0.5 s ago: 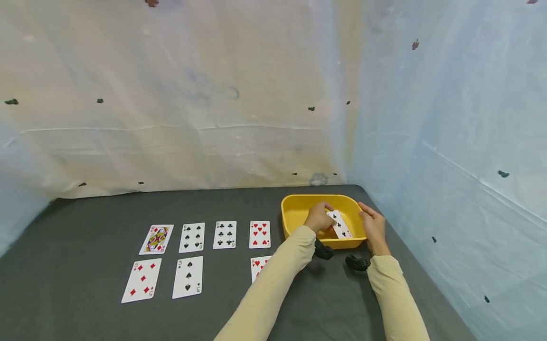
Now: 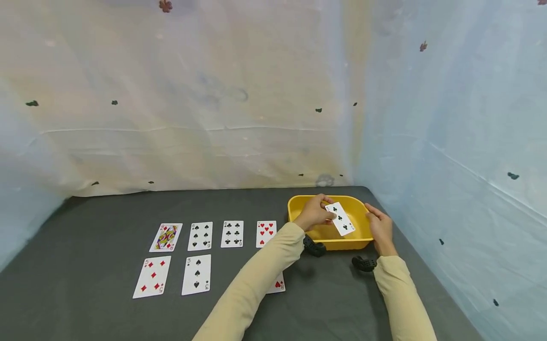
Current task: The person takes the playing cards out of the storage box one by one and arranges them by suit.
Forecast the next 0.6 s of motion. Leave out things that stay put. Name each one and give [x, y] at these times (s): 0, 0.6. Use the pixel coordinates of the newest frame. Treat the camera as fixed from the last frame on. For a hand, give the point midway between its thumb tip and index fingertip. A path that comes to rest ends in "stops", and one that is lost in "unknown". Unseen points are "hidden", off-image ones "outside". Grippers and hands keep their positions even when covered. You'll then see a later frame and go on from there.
three of clubs playing card: [340, 219] [322, 210]
left hand: [332, 212] [313, 202]

